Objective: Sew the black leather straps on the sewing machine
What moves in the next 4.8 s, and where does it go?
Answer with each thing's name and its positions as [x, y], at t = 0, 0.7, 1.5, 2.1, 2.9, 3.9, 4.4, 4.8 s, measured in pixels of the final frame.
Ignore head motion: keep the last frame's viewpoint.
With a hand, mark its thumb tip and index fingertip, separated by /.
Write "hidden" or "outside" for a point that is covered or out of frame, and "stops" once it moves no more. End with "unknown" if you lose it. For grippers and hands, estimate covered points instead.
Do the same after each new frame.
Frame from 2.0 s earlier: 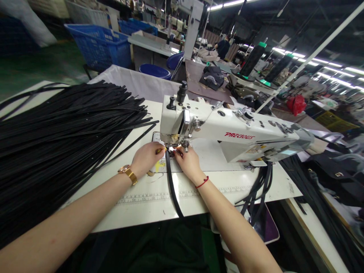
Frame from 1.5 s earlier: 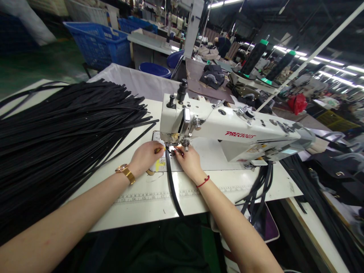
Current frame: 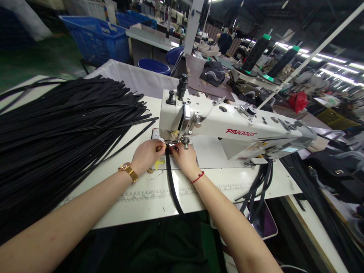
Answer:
black leather strap: [172, 187] [172, 187] [172, 188] [173, 188] [172, 189] [168, 169] stops
left hand: [165, 147]/[165, 148] [163, 147]/[164, 149] [163, 147]/[164, 148] [165, 147]/[165, 147] [165, 147]/[166, 149] [163, 156]/[164, 156] [160, 158]/[164, 158] [161, 160]/[166, 158]
right hand: [173, 147]/[174, 144] [175, 150]/[174, 146] [175, 149]/[175, 146] [173, 148]/[174, 147] [170, 161]/[169, 163] [170, 184]/[164, 170] [170, 183]/[163, 169] [169, 183]/[163, 172]

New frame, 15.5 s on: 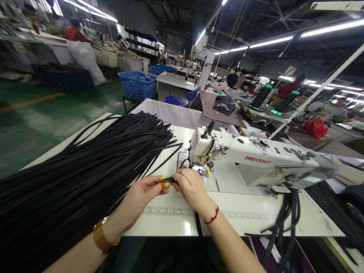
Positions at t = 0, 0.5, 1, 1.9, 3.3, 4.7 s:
small metal thread snips: [171, 180] [187, 181] [189, 176] [190, 184] [181, 212] [181, 211]
left hand: [167, 183]/[170, 180] [163, 180]/[162, 181] [161, 179]/[158, 179] [176, 207]/[179, 199] [178, 198]/[169, 208] [180, 199]/[175, 208]
right hand: [172, 182]/[171, 179] [179, 180]/[178, 180] [183, 173]/[181, 178] [182, 184]/[180, 191] [182, 216]/[182, 213] [183, 214]/[181, 212]

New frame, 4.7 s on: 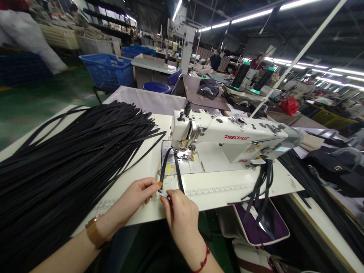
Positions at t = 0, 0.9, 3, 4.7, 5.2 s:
black leather strap: [173, 150] [174, 150] [180, 189] stops
small metal thread snips: [164, 195] [166, 196] hidden hidden [192, 219]
left hand: [163, 184]/[159, 194] [163, 184]/[159, 194] [174, 185]/[181, 177] stops

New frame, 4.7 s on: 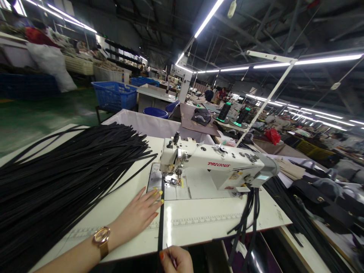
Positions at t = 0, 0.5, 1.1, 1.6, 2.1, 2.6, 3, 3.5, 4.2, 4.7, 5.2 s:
black leather strap: [162, 218] [161, 219] [161, 220] [163, 199] [163, 185] [164, 178] hidden hidden hidden hidden [162, 180]
small metal thread snips: hidden [171, 255] [171, 255] [186, 245] [190, 219] [188, 219] [186, 219] [185, 217] stops
left hand: [157, 212]/[164, 203] [158, 212]/[164, 202] [157, 212]/[164, 202] [158, 213]/[164, 202] [157, 209]/[164, 199] [160, 200]/[165, 189] [161, 200]/[166, 188] [160, 173]/[164, 172] [166, 172]/[167, 173] unknown

